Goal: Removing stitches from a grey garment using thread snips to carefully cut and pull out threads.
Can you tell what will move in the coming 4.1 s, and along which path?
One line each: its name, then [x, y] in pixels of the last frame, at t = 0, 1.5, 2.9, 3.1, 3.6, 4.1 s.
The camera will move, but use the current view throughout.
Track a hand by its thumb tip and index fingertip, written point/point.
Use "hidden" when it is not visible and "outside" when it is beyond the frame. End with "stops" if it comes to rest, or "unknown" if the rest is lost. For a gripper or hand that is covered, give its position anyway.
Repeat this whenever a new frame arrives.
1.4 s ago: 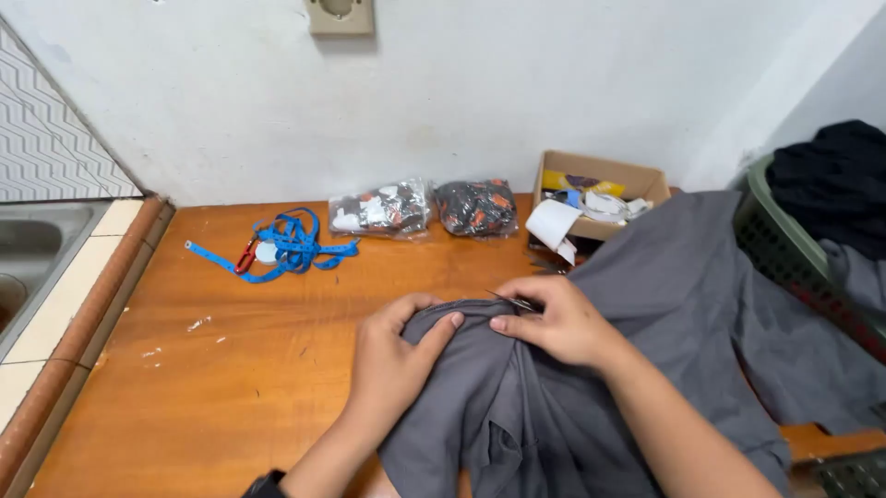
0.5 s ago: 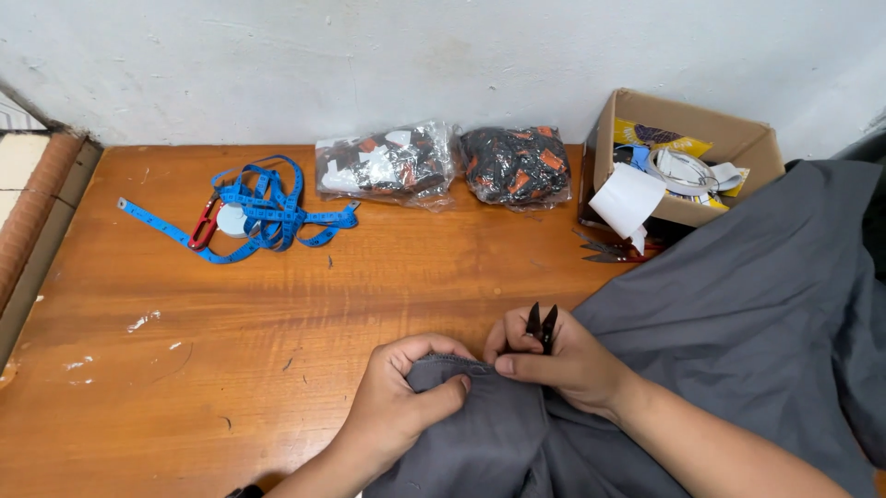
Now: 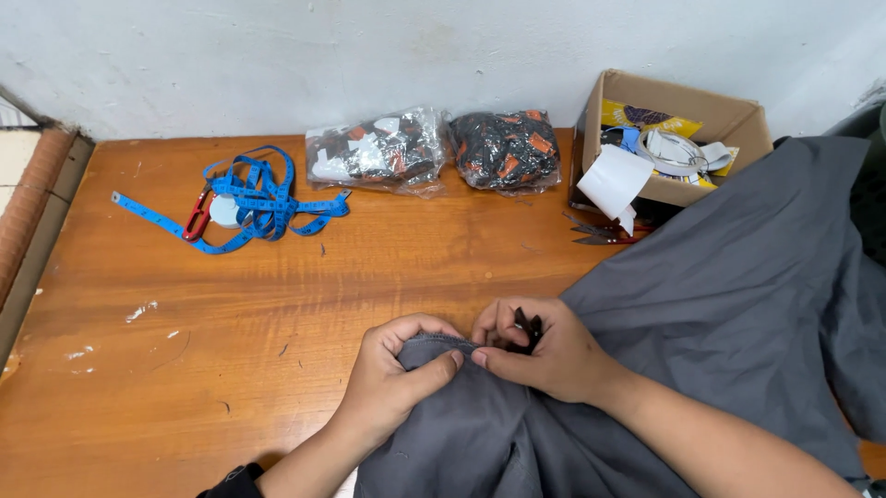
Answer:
black thread snips: [527, 332] [491, 346] [488, 342] stops
left hand: [459, 355]/[460, 345] [461, 365]/[461, 351] [465, 362]/[461, 354] [468, 365]/[461, 356] [469, 367]/[462, 363] [468, 364]/[460, 365]
right hand: [476, 351]/[531, 344] [494, 321]/[520, 355] stops

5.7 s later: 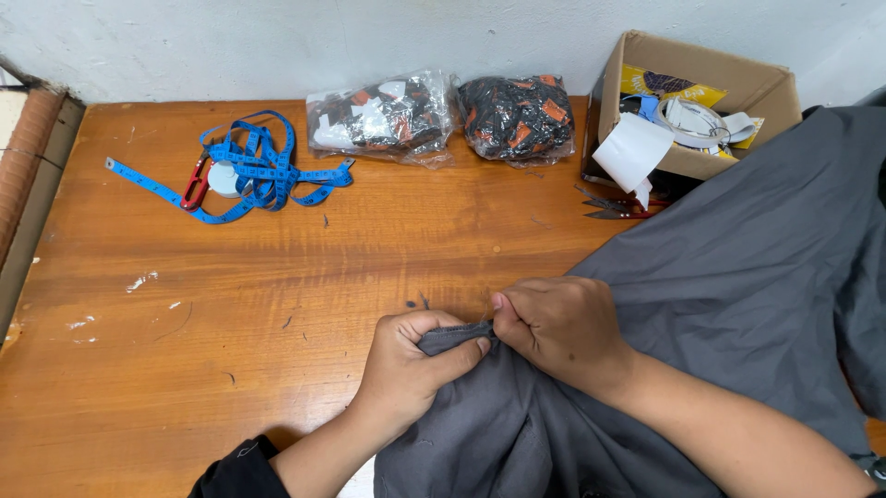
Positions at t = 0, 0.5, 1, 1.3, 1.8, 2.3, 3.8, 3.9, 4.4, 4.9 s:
right hand: [502, 295]/[521, 324] [499, 299]/[523, 328] [499, 296]/[524, 328] [494, 301]/[523, 329] [495, 300]/[518, 331] [483, 304]/[512, 332] [475, 309]/[504, 333] stops

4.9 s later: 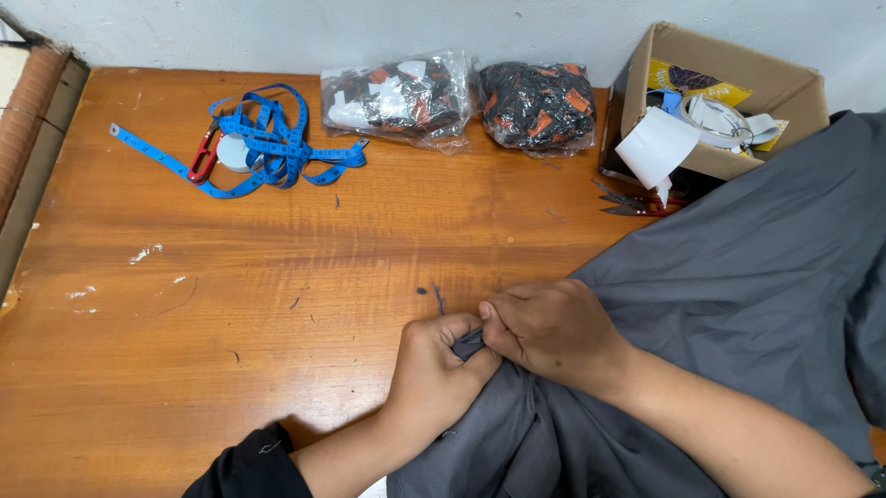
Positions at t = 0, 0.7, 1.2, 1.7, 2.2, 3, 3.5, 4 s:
grey garment: [664, 321] [663, 322] [663, 323] [682, 322] [710, 309] [712, 314] [705, 316] [700, 317]
black thread snips: hidden hidden hidden [550, 291] [594, 276] hidden hidden hidden
left hand: [500, 332]/[482, 366] [499, 331]/[487, 367] [501, 326]/[486, 370] [504, 337]/[496, 344] [493, 350]/[484, 322] [493, 316]/[471, 303] [492, 329]/[493, 321] [494, 327]/[494, 322]
right hand: [489, 304]/[517, 328] [485, 309]/[518, 333] [487, 309]/[517, 334] [517, 309]/[544, 299] [537, 315]/[595, 286] [622, 300]/[575, 286] [544, 270]/[565, 302] [539, 281]/[558, 304]

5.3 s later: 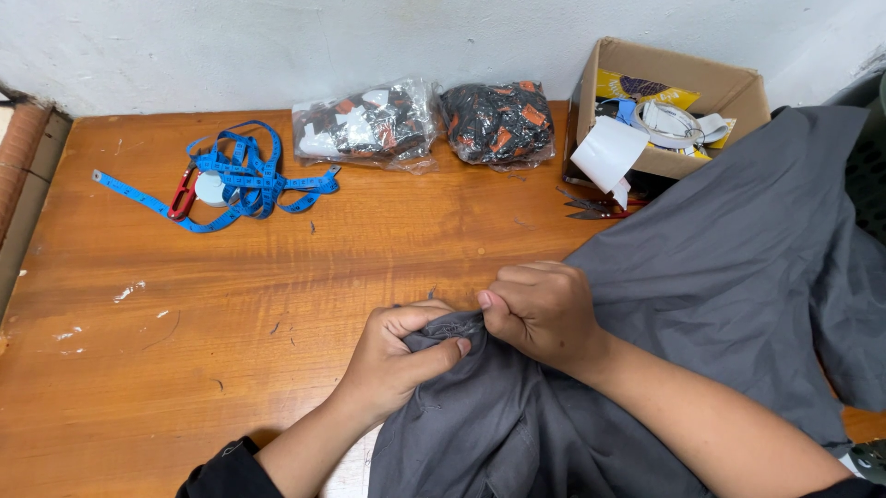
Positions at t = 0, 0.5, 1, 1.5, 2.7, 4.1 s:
right hand: [487, 289]/[512, 315] [493, 286]/[526, 315] [485, 293]/[511, 318] [482, 294]/[508, 319] [478, 299]/[507, 320] [478, 309]/[466, 292]

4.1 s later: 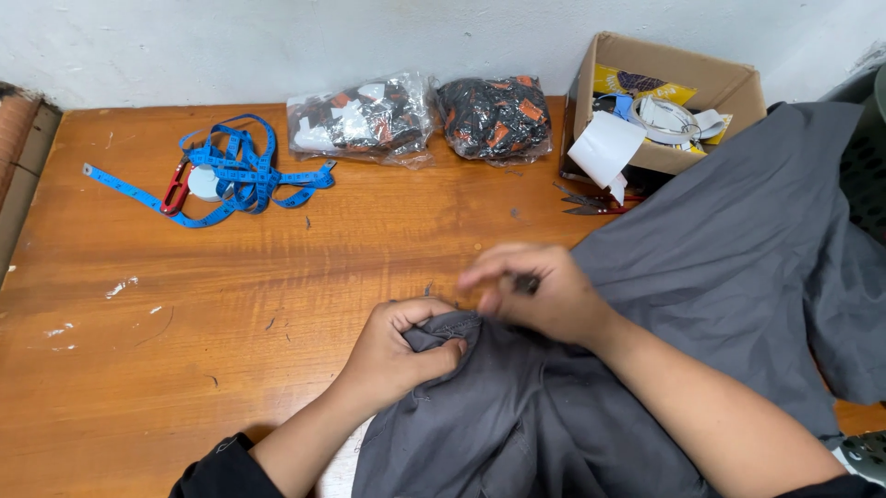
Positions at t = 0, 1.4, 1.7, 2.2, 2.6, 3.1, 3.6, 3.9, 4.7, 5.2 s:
black thread snips: [525, 284] [514, 276] [509, 280] [526, 289] [518, 315] [524, 312] [514, 280] [524, 273] [511, 312] [521, 270]
left hand: [463, 345]/[469, 335] [448, 328]/[451, 320] [440, 326]/[453, 318] [418, 297]/[422, 275] [419, 280]/[430, 271] [449, 332]/[416, 337] [467, 341]/[434, 297] [476, 346]/[440, 327] [456, 321]/[420, 339] [454, 331]/[414, 368]
right hand: [474, 303]/[462, 286] [484, 266]/[481, 286] [469, 275]/[471, 296] [481, 295]/[497, 317] [477, 350]/[495, 345] [499, 344]/[497, 338] [483, 285]/[478, 301] [491, 271]/[489, 291] [476, 295]/[464, 283] [484, 287]/[485, 291]

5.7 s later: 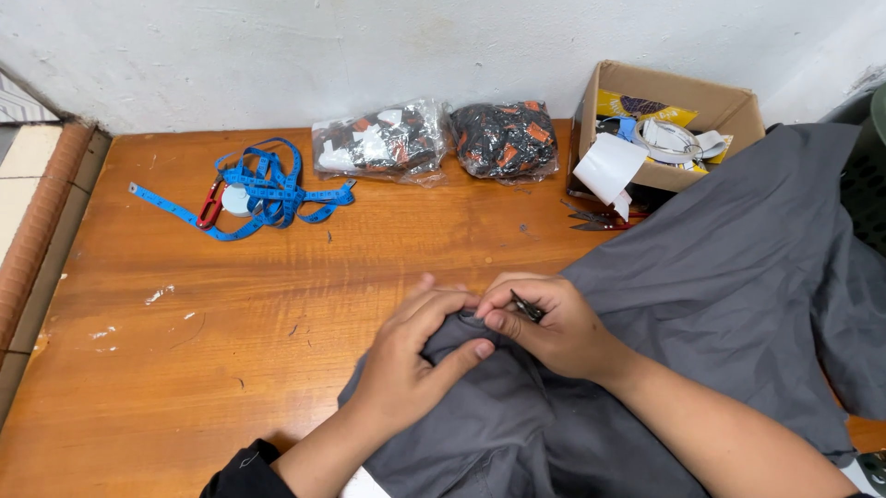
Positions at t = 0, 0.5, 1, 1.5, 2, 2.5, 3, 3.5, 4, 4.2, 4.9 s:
black thread snips: [527, 308] [525, 293] [544, 293] [514, 322] [509, 328] stops
left hand: [489, 345]/[482, 305] [475, 333]/[451, 331] [464, 327]/[435, 332] [451, 322]/[412, 329] [455, 327]/[411, 334] [455, 325]/[411, 334] [457, 326]/[414, 335] [457, 326]/[414, 335] [457, 327]/[416, 336] [457, 328]/[418, 339] [463, 332]/[424, 344]
right hand: [487, 316]/[479, 318] [484, 297]/[476, 309] [561, 280]/[522, 302] [482, 340]/[483, 315] [474, 331]/[482, 320] [472, 327]/[481, 315] [470, 327]/[476, 314] [470, 326]/[475, 317] [469, 323]/[474, 317] [468, 325]/[474, 316] [468, 330]/[471, 315]

